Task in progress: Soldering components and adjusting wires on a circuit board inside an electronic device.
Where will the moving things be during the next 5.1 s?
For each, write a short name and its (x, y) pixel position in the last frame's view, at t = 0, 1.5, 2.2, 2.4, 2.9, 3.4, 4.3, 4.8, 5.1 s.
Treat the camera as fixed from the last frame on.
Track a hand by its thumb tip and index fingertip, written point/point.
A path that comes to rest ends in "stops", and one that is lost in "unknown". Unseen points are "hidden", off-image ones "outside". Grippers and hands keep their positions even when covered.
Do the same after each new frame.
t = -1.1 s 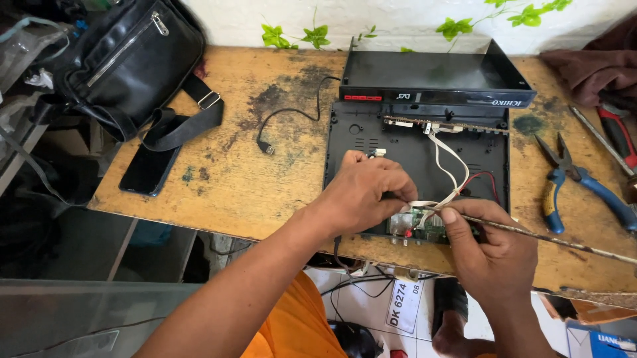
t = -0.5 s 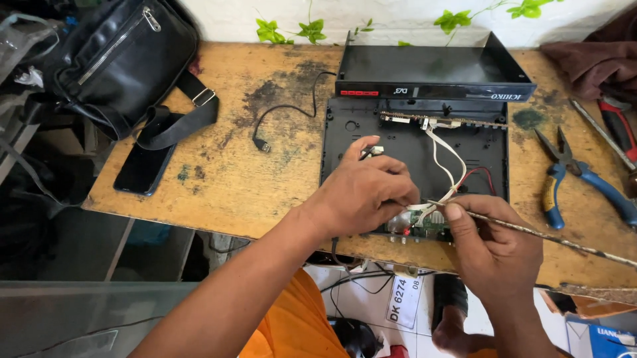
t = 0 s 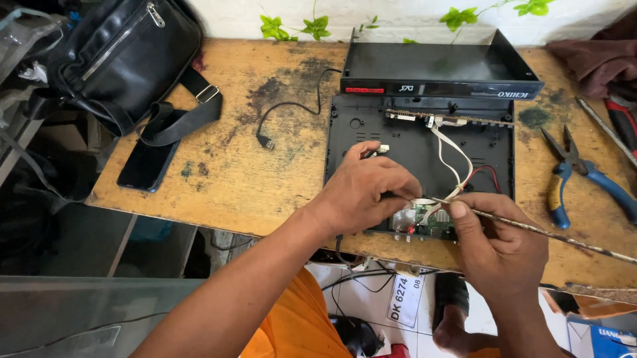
left hand: (404, 200)/(413, 199) (403, 192)/(422, 193) (403, 195)/(428, 182) (405, 197)/(408, 205) (416, 196)/(400, 200) (416, 195)/(408, 194) (410, 199)/(407, 200) stops

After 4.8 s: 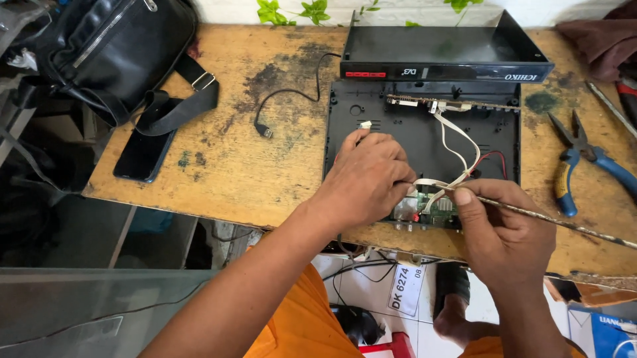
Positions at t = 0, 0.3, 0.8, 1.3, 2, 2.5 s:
long screwdriver with orange handle: (564, 224) (566, 224) (571, 225) (576, 223) (553, 126) (530, 141)
right hand: (461, 190)/(458, 192) (462, 190)/(456, 191) (462, 190)/(458, 189) (476, 185)/(466, 185) (567, 210)/(549, 212) (540, 194)/(551, 196)

